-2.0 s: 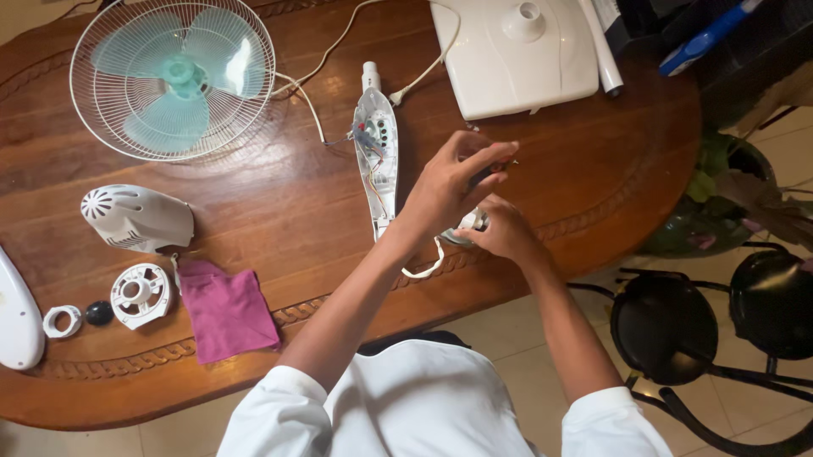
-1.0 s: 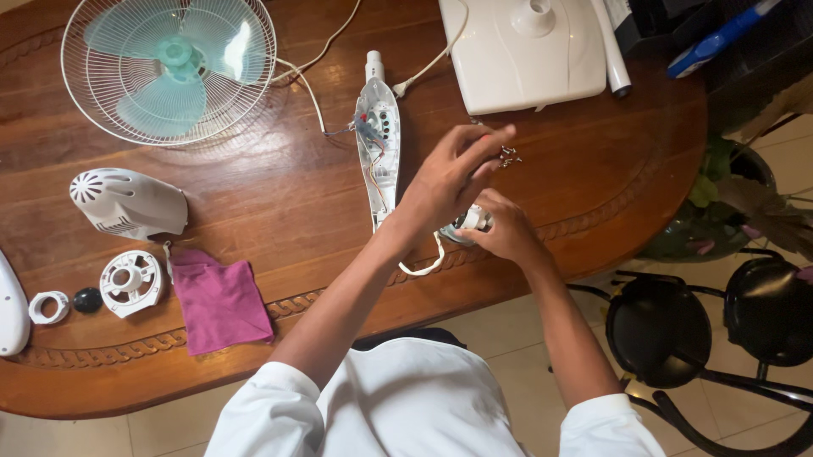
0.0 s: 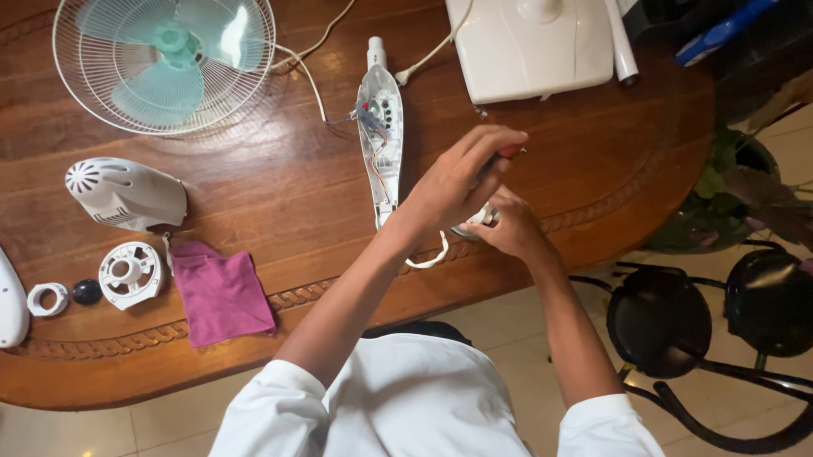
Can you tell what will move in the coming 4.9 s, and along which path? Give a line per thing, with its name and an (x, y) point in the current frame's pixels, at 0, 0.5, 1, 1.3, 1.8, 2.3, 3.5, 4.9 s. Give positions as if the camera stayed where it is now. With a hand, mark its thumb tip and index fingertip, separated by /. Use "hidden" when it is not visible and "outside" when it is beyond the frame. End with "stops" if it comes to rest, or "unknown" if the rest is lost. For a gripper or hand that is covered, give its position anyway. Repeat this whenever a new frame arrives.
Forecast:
black screwdriver with red cap: (495, 165) (490, 160) (467, 155) (497, 161) (516, 156) (515, 153) (517, 157) (499, 165)
left hand: (508, 166)/(522, 138) (508, 157)/(510, 122) (489, 138)/(480, 160) (525, 157)/(508, 156) (546, 132)/(538, 158) (562, 155)/(521, 159) (542, 151)/(529, 168) (515, 133)/(499, 171)
right hand: (464, 229)/(471, 195) (462, 225)/(468, 190) (458, 213)/(474, 185) (459, 221)/(477, 186) (474, 219)/(484, 191) (459, 222)/(477, 197) (466, 213)/(489, 174) (452, 220)/(471, 197)

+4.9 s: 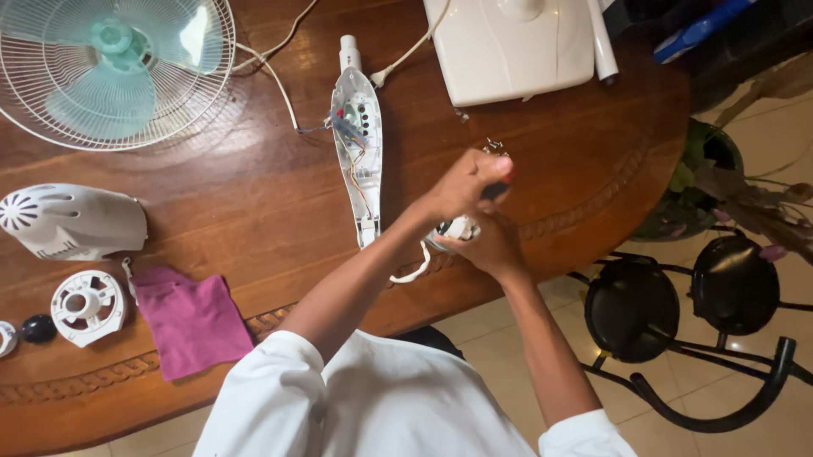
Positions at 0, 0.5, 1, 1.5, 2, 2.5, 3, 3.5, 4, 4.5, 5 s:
black screwdriver with red cap: (490, 192) (412, 207) (408, 212) (410, 211) (419, 212) (424, 206) (425, 214) (435, 225) (463, 230) stops
metal fan motor with white gearbox: (455, 231) (447, 226) (430, 235) (431, 235) (433, 234) (430, 231) (437, 236) (435, 243) (443, 244) stops
left hand: (508, 161)/(489, 195) (388, 183)/(422, 200) (379, 186)/(418, 204) (383, 186)/(420, 206) (401, 191)/(427, 209) (411, 175)/(420, 184) (405, 188)/(432, 207) (426, 197)/(448, 222) (448, 188)/(474, 224) (441, 186)/(465, 224) (452, 187)/(464, 233)
right hand: (439, 240)/(458, 215) (458, 222)/(460, 186) (426, 228)/(431, 209) (425, 225)/(434, 203) (425, 229)/(430, 206) (421, 221)/(430, 209) (433, 224)/(439, 216) (431, 228)/(442, 217) (438, 223)/(466, 186) (436, 226)/(449, 212) (437, 231)/(448, 221)

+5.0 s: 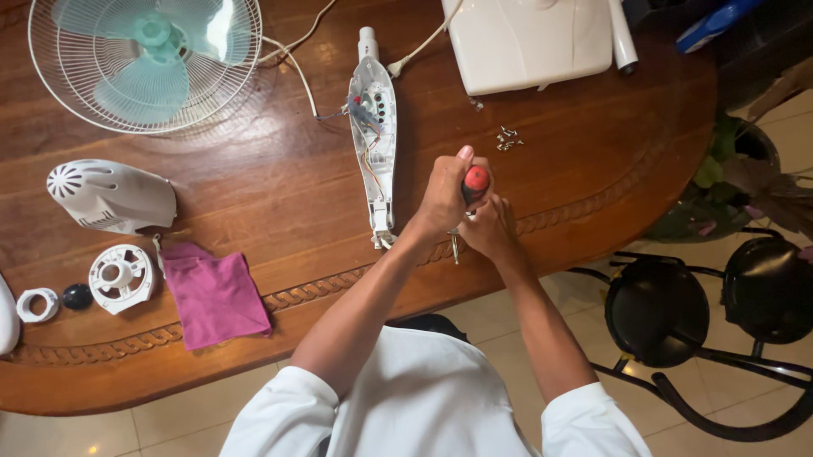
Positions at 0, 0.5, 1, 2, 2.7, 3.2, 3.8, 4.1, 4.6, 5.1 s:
black screwdriver with red cap: (474, 189) (457, 185) (458, 190) (553, 203) (513, 205) (488, 210) (511, 196) (499, 214) (489, 207) (522, 189)
left hand: (466, 149)/(478, 199) (487, 193)/(468, 191) (447, 193)/(449, 177) (464, 191)/(461, 217) (461, 194)/(459, 220) (466, 212)/(463, 201) (469, 189)/(463, 206) (464, 188)/(463, 209) (462, 184)/(456, 201) (457, 194)/(455, 214)
right hand: (452, 208)/(464, 199) (453, 212)/(459, 197) (469, 200)/(464, 199) (545, 190)/(561, 182) (502, 202)/(504, 187) (460, 224)/(470, 223) (479, 174)/(488, 193) (513, 184)/(497, 210) (499, 179)/(489, 206) (548, 138)/(532, 163)

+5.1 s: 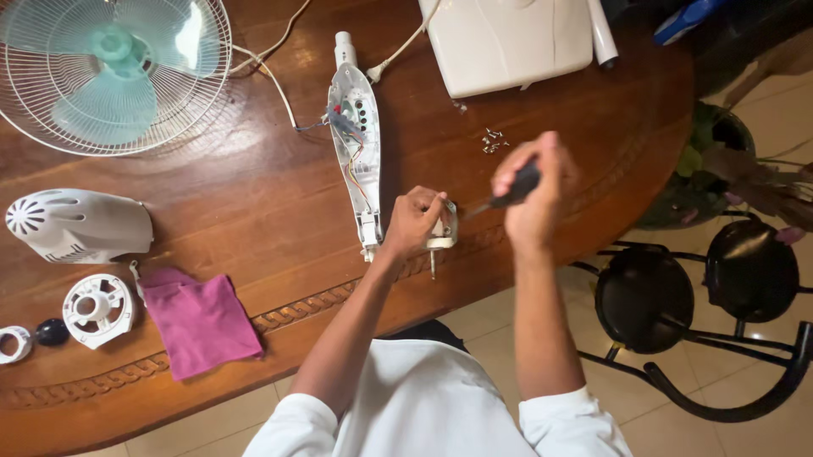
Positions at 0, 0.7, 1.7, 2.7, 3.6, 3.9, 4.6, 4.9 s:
black screwdriver with red cap: (513, 192) (488, 165) stops
metal fan motor with white gearbox: (440, 226) (421, 219) (436, 216) (378, 242) (360, 263) (370, 263) (375, 255) (375, 257)
open white fan switch housing with wires: (356, 137) (356, 137) (356, 127) (348, 112) stops
small black wired capacitor: hidden hidden hidden (422, 241) (442, 268) (474, 225) (448, 235) (425, 218)
left hand: (445, 196)/(444, 216) (411, 182)/(423, 206) (365, 205)/(354, 202) (370, 250)/(361, 220) (335, 272)/(344, 244) (353, 263)/(358, 241) (361, 259)/(354, 230) (366, 258)/(347, 232)
right hand: (537, 140)/(521, 165) (436, 206)/(431, 184) (437, 213)/(442, 193) (435, 244)/(432, 209) (435, 257)/(434, 259) (467, 212)/(462, 209) (430, 215)/(434, 218) (421, 228)/(414, 204)

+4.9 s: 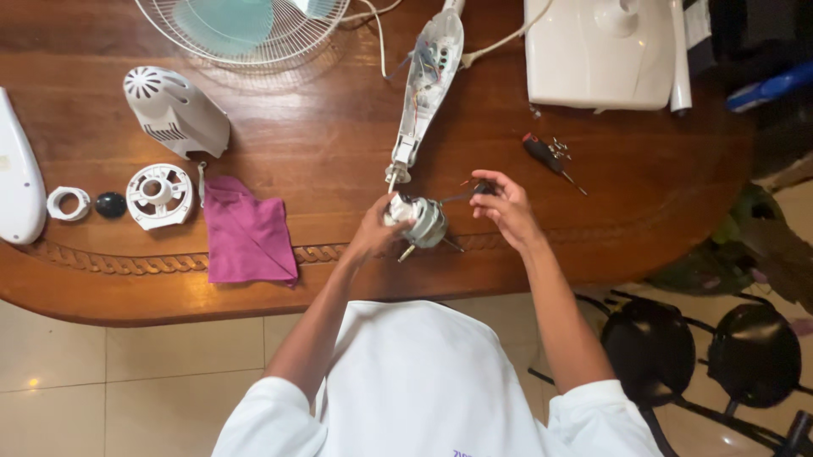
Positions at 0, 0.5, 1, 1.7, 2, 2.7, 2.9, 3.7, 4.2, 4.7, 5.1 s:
metal fan motor with white gearbox: (419, 221) (418, 226) (417, 233) (403, 226) (394, 226) (389, 226) (390, 226) (392, 225) (383, 223) (393, 231) (393, 231)
small black wired capacitor: (484, 189) (456, 192) (413, 200) (370, 193) (366, 195) (381, 222) (374, 211) (379, 199) (380, 205) (376, 213) (375, 209)
left hand: (412, 219)/(399, 191) (408, 227)/(396, 201) (421, 218)/(411, 181) (378, 208)/(367, 179) (376, 206)/(362, 181) (372, 201)/(373, 195) (380, 223)/(379, 203) (370, 196)/(377, 205) (379, 206)/(378, 210) (382, 217)/(373, 209) (385, 220)/(376, 195)
right hand: (478, 197)/(475, 176) (460, 200)/(455, 178) (415, 210)/(418, 180) (420, 214)/(420, 207) (417, 217)/(416, 212) (418, 218)/(415, 214) (419, 217)/(416, 214) (419, 216)/(416, 214) (380, 224)/(392, 195) (396, 206)/(385, 181) (396, 202)/(394, 193)

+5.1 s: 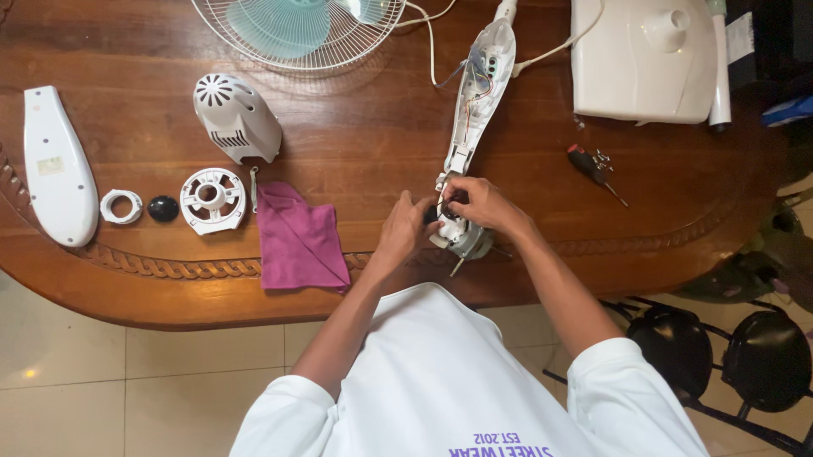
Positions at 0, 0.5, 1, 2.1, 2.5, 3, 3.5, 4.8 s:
small black wired capacitor: (431, 213) (420, 212) (429, 209) (430, 209) (432, 212) (438, 213) (441, 199) (524, 215)
left hand: (440, 225)/(431, 200) (438, 211)/(427, 206) (437, 205)/(426, 205) (438, 205)/(429, 210) (432, 206)/(426, 210) (425, 206)/(424, 211) (448, 209)/(436, 202) (575, 164)/(588, 148)
right hand: (452, 207)/(450, 198) (453, 205)/(445, 193) (451, 220)/(444, 204) (443, 217)/(440, 202) (444, 219)/(440, 206) (443, 221)/(438, 206) (448, 218)/(448, 199) (532, 222)/(521, 213)

